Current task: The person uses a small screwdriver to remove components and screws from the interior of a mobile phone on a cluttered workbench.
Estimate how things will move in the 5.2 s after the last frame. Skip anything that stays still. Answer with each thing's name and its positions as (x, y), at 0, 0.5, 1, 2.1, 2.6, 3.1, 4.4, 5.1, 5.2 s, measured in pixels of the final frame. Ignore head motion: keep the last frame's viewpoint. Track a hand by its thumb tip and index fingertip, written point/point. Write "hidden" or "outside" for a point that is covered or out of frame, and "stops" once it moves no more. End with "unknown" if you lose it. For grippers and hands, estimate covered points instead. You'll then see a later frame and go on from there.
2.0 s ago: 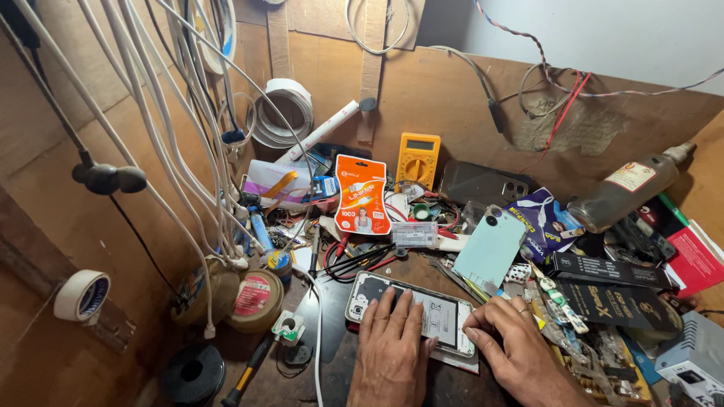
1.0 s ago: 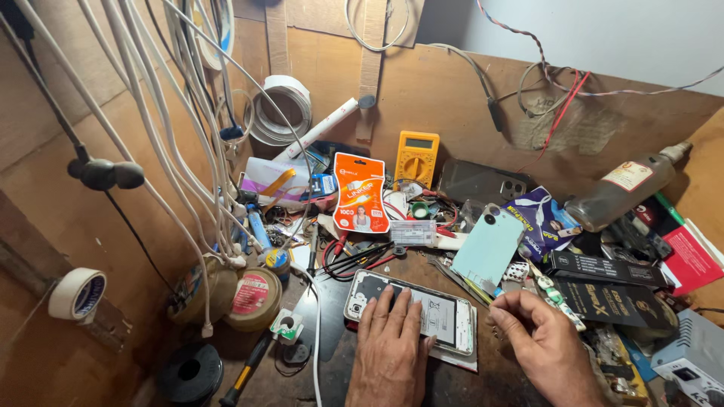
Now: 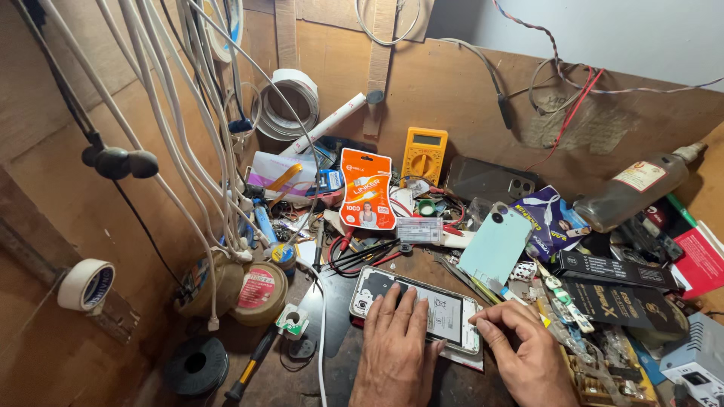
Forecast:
small yellow-green screwdriver with black cap: (485, 291) (485, 291) (485, 291) hidden (490, 296) (534, 283) (527, 299) (534, 301) (535, 302)
left hand: (440, 346)/(419, 301) (440, 346)/(419, 300) (439, 345)/(420, 301) (482, 291)/(467, 279) (443, 272)/(424, 261) (453, 274)/(433, 264) (459, 279)/(440, 271) (463, 282)/(445, 274) (466, 283)/(447, 276)
right hand: (479, 323)/(476, 325) (479, 332)/(473, 322) (474, 334)/(479, 337) (495, 294)/(491, 290) (499, 314)/(509, 300) (540, 291)/(544, 281) (533, 298)/(547, 281) (522, 302)/(551, 278) (523, 300)/(552, 281)

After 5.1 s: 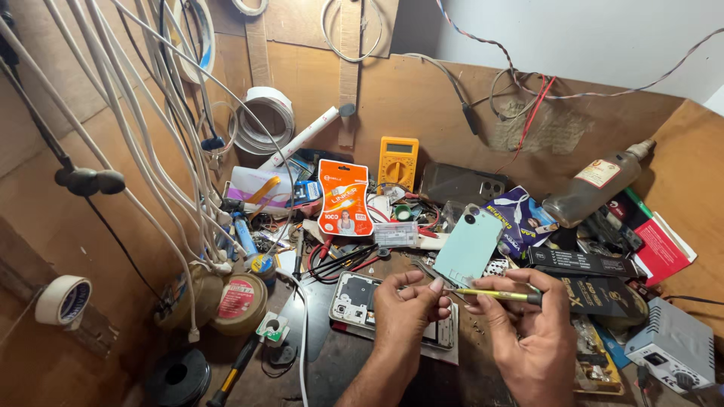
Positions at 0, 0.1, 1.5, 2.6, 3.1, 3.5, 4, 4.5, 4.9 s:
small yellow-green screwdriver with black cap: (498, 295) (499, 296) (483, 312) (473, 307) (479, 304) (463, 315) (454, 315) (451, 311) (499, 294)
left hand: (437, 282)/(421, 276) (439, 283)/(423, 278) (438, 295)/(414, 285) (447, 295)/(415, 286) (435, 302)/(415, 283) (430, 335)/(419, 294) (428, 334)/(414, 288) (427, 333)/(410, 287) (431, 336)/(418, 294)
right hand: (487, 296)/(512, 272) (488, 295)/(513, 275) (464, 315)/(468, 309) (459, 304)/(470, 294) (464, 307)/(471, 304) (459, 327)/(465, 312) (453, 330)/(460, 317) (449, 326)/(457, 317) (478, 288)/(468, 291)

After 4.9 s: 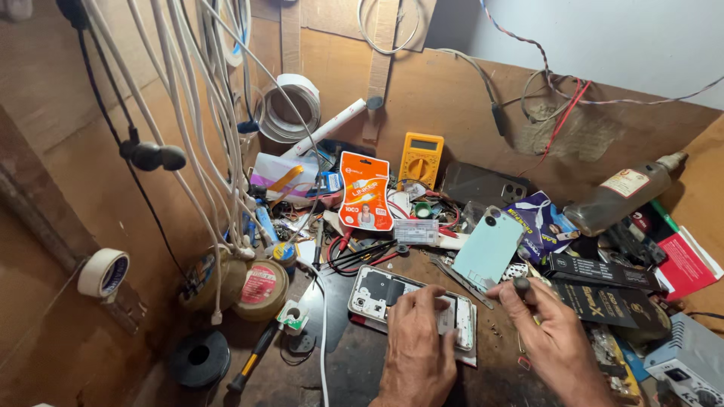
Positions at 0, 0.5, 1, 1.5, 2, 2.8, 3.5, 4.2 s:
small yellow-green screwdriver with black cap: (525, 298) (524, 308) (521, 314) (519, 317) (507, 313) (495, 299) stops
left hand: (452, 335)/(441, 292) (460, 354)/(446, 287) (457, 352)/(446, 290) (457, 353)/(445, 288) (456, 352)/(445, 286) (455, 348)/(445, 285) (460, 351)/(446, 286) (462, 349)/(448, 285)
right hand: (504, 291)/(492, 294) (519, 304)/(558, 274) (515, 313)/(547, 286) (513, 315)/(545, 286) (489, 310)/(511, 293) (486, 301)/(497, 276) (479, 305)/(493, 277) (486, 307)/(499, 283)

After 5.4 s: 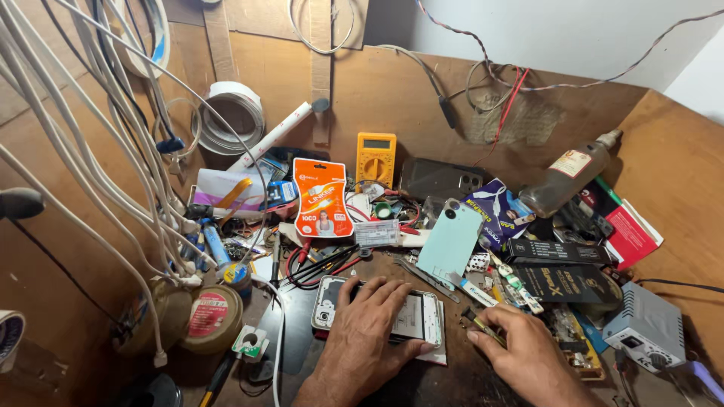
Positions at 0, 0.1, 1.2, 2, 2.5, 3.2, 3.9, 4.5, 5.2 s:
small yellow-green screwdriver with black cap: (484, 327) (484, 326) (463, 298) (458, 302) (462, 301) (475, 287) (473, 297) (473, 298) (466, 288)
left hand: (425, 351)/(407, 287) (424, 352)/(406, 287) (423, 351)/(398, 271) stops
right hand: (466, 332)/(479, 318) (466, 333)/(479, 316) (448, 303)/(449, 304) (441, 311)/(437, 307) (438, 307)/(438, 308) (471, 287)/(472, 268) (461, 302)/(489, 262) (461, 303)/(488, 264) (449, 291)/(465, 267)

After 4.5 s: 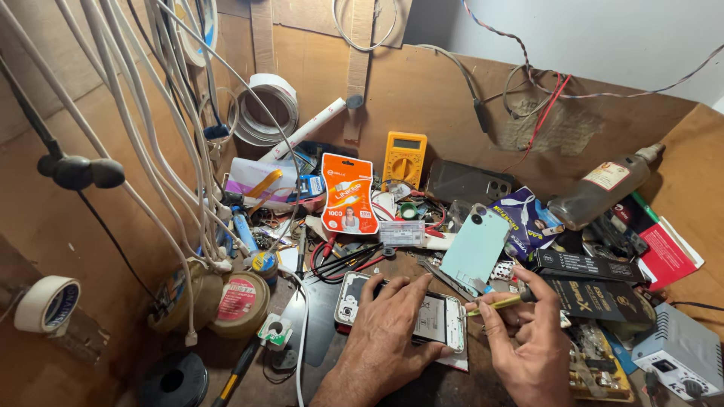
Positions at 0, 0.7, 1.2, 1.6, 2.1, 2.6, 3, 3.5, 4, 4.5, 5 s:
small yellow-green screwdriver with black cap: (500, 304) (493, 294) (492, 293) (492, 292) (489, 292) (513, 294) (513, 322) (537, 306) (516, 324) (505, 331) (485, 322)
right hand: (488, 309)/(518, 271) (476, 296)/(494, 273) (472, 297)/(485, 273) (474, 292)/(495, 267) (471, 295)/(487, 277) (499, 291)/(521, 258) (497, 317)/(522, 284) (525, 302)/(528, 291) (494, 328)/(504, 325) (492, 335)/(505, 326) (472, 324)/(480, 304)

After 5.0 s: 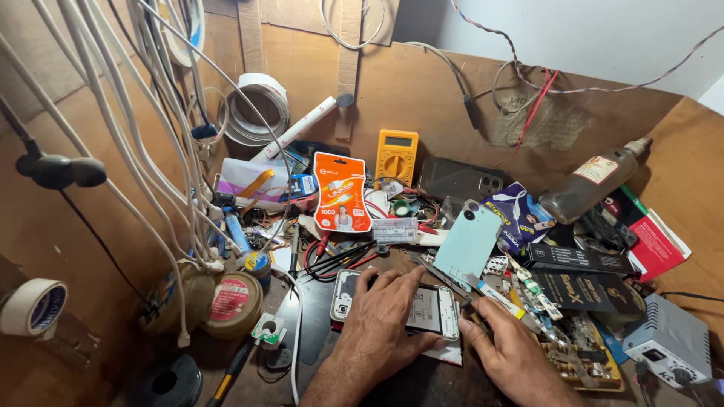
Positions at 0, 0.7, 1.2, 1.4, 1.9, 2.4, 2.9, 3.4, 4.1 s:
small yellow-green screwdriver with black cap: (477, 318) (467, 318) (467, 312) (457, 309) (466, 308) (491, 287) (495, 302) (490, 305) (486, 306)
right hand: (464, 320)/(472, 300) (457, 328)/(460, 311) (453, 316)/(460, 306) (447, 314)/(453, 301) (447, 308)/(459, 314) (474, 292)/(469, 281) (503, 298)/(525, 275) (495, 299)/(517, 276) (491, 300)/(511, 279)

